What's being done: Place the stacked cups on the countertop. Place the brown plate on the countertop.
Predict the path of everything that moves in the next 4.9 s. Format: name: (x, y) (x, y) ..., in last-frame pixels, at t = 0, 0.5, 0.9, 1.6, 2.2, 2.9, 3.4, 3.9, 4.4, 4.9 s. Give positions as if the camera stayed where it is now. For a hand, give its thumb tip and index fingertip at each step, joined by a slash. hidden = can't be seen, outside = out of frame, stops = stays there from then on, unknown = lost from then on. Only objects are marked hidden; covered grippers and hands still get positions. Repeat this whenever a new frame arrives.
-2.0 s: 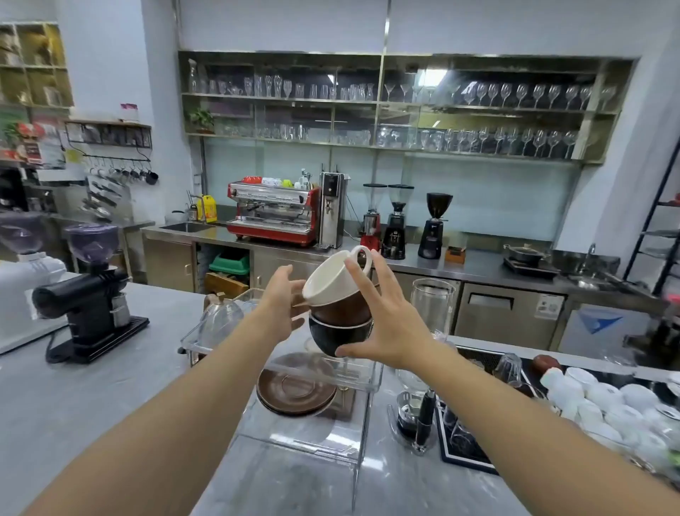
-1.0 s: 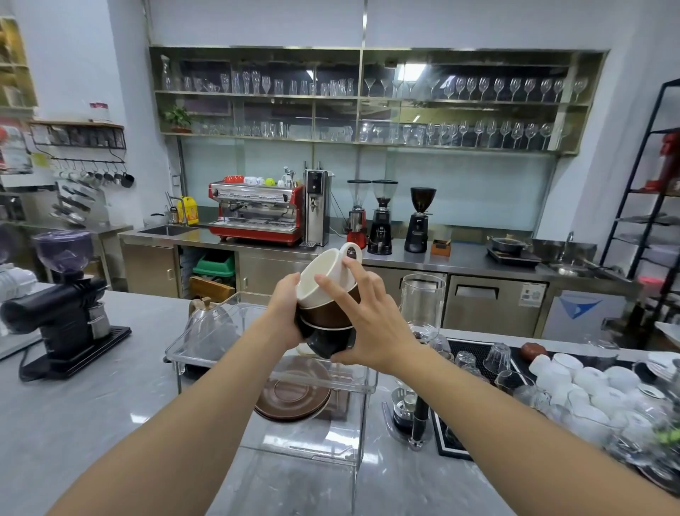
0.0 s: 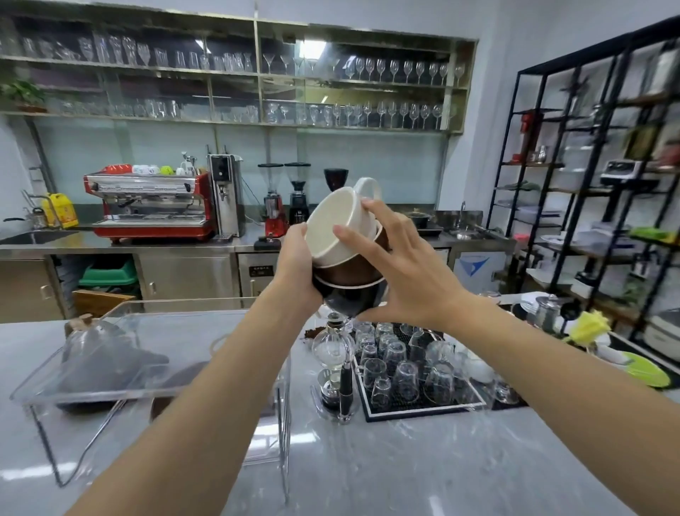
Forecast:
white cup: (340, 225) (371, 313) (362, 374) (353, 417) stops
brown cup: (348, 270) (381, 357) (374, 417) (368, 459) (362, 462) (365, 461) (369, 455) stops
black cup: (350, 298) (377, 379) (373, 439) (368, 477) (364, 480) (366, 476) stops
left hand: (309, 225)/(337, 235) (343, 308)/(369, 314) (336, 370)/(358, 374) (328, 414)/(352, 415) (325, 417)/(346, 421) (325, 428)/(343, 427) (305, 489)/(327, 482) outside outside/(156, 487) (110, 433)/(136, 412)
right hand: (349, 309)/(340, 226) (381, 383)/(379, 320) (384, 449)/(370, 381) (370, 473)/(360, 422) (374, 482)/(360, 426) (362, 481)/(366, 418) (367, 504)/(374, 437) outside/(323, 482) outside/(219, 470) (202, 419)/(217, 379)

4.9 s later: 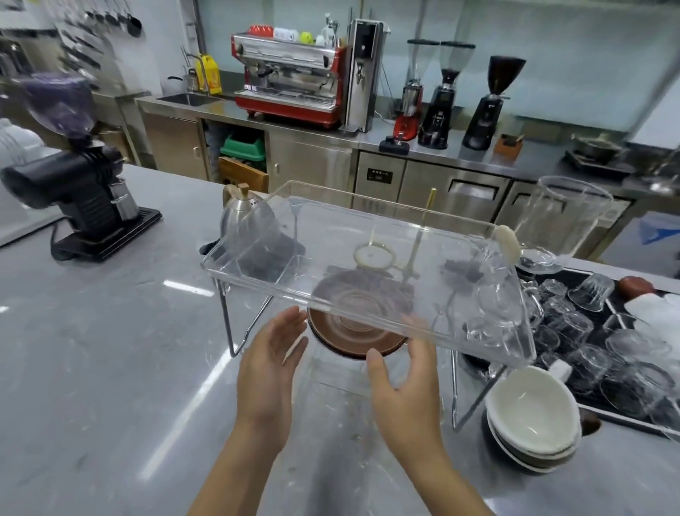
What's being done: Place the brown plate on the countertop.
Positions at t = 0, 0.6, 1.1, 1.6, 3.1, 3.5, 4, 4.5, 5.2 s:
brown plate: (359, 312) (354, 313) (351, 314) (338, 356) outside outside outside outside outside
left hand: (276, 326)/(302, 312) (309, 288)/(328, 284) (290, 279)/(323, 278) (266, 316)/(304, 319) outside outside outside outside outside
right hand: (371, 349)/(394, 309) (388, 310)/(384, 308) (388, 321)/(385, 304) (374, 358)/(388, 311) outside outside outside outside outside

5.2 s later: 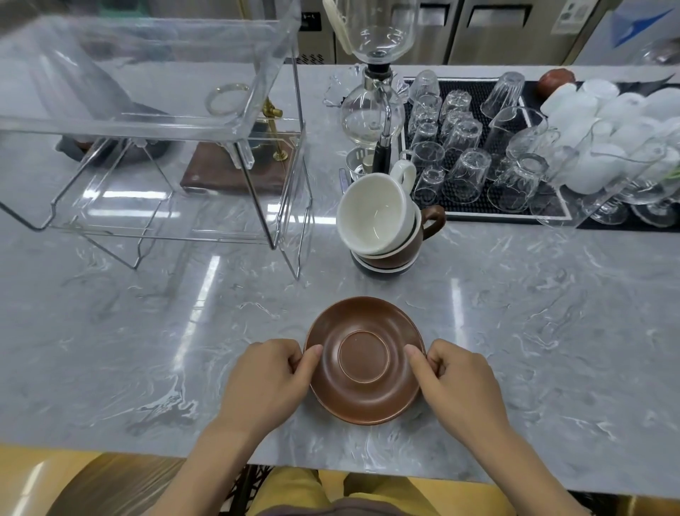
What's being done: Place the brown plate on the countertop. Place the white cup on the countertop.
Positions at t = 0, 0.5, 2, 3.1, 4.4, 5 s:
brown plate: (363, 359) (364, 359) (507, 335) (512, 285) (517, 288) (517, 288)
left hand: (319, 344)/(289, 380) (316, 342)/(284, 374) (454, 303)/(418, 330) (468, 271)/(455, 287) (420, 246)/(419, 267) (378, 227)/(361, 204)
right hand: (410, 347)/(435, 382) (411, 346)/(436, 378) (562, 334)/(583, 382) (558, 287)/(577, 320) (541, 218)/(532, 240) (451, 179)/(445, 177)

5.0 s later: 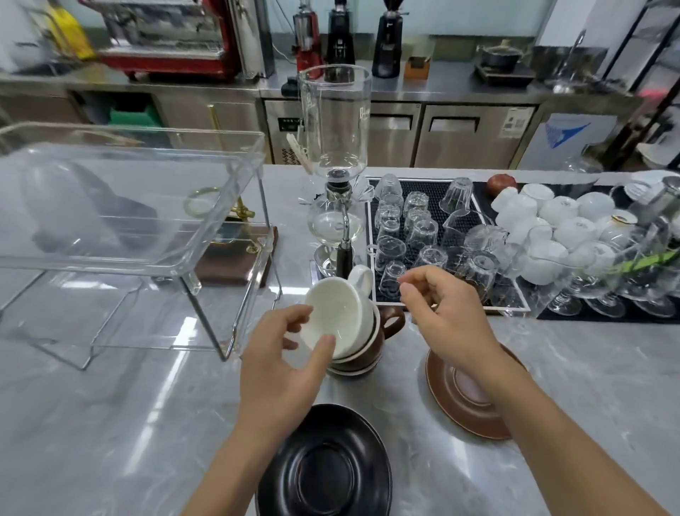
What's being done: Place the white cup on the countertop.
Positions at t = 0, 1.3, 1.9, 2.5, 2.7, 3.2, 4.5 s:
white cup: (337, 315) (344, 302) (456, 381) (505, 481) (502, 496) (497, 505) (497, 502)
left hand: (331, 337)/(317, 311) (376, 354)/(320, 271) (485, 472)/(439, 336) outside/(560, 469) outside/(525, 472) outside/(504, 469) (471, 506)/(445, 422)
right hand: (404, 285)/(398, 283) (386, 255)/(377, 245) (541, 368)/(526, 349) (572, 481)/(564, 466) (567, 506)/(559, 486) outside/(553, 499) (559, 470)/(558, 454)

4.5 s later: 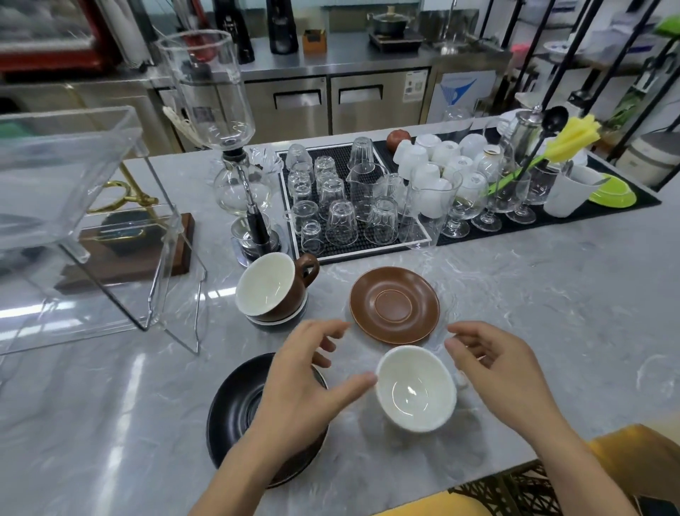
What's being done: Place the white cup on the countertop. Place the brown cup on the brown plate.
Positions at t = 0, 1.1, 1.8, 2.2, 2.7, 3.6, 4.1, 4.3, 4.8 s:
brown cup: (272, 286) (272, 286) (265, 279) (266, 278) (326, 241) (395, 284) (398, 289) (399, 288) (399, 282)
left hand: (377, 380)/(353, 328) (277, 322)/(235, 287) (284, 320)/(250, 279) (283, 317)/(252, 276) (340, 284)/(307, 230) (402, 316)/(382, 266) (406, 323)/(379, 263) (397, 321)/(381, 264) (392, 310)/(357, 257)
right hand: (448, 343)/(445, 331) (328, 267)/(321, 254) (317, 263)/(306, 261) (317, 261)/(304, 258) (383, 241)/(371, 232) (443, 294)/(433, 284) (444, 298)/(434, 284) (444, 299)/(436, 284) (446, 292)/(447, 268)

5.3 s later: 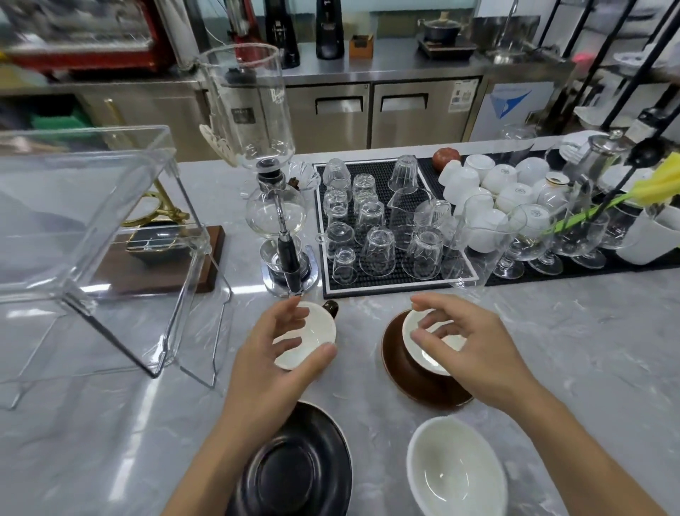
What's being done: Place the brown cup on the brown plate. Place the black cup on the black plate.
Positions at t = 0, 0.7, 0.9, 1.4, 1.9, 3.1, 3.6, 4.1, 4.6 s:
black cup: (308, 333) (308, 333) (308, 333) (288, 324) (279, 333) outside outside outside outside
left hand: (331, 351)/(303, 299) (278, 359)/(251, 320) (281, 357)/(254, 320) (310, 385)/(287, 318) (300, 387)/(284, 315) outside/(252, 448) outside/(257, 448) outside/(255, 453) outside/(248, 451)
right hand: (414, 334)/(411, 303) (346, 332)/(339, 299) (330, 339)/(325, 289) (324, 365)/(312, 294) (319, 376)/(303, 305) outside/(274, 433) outside/(276, 444) outside/(270, 438) outside/(273, 433)

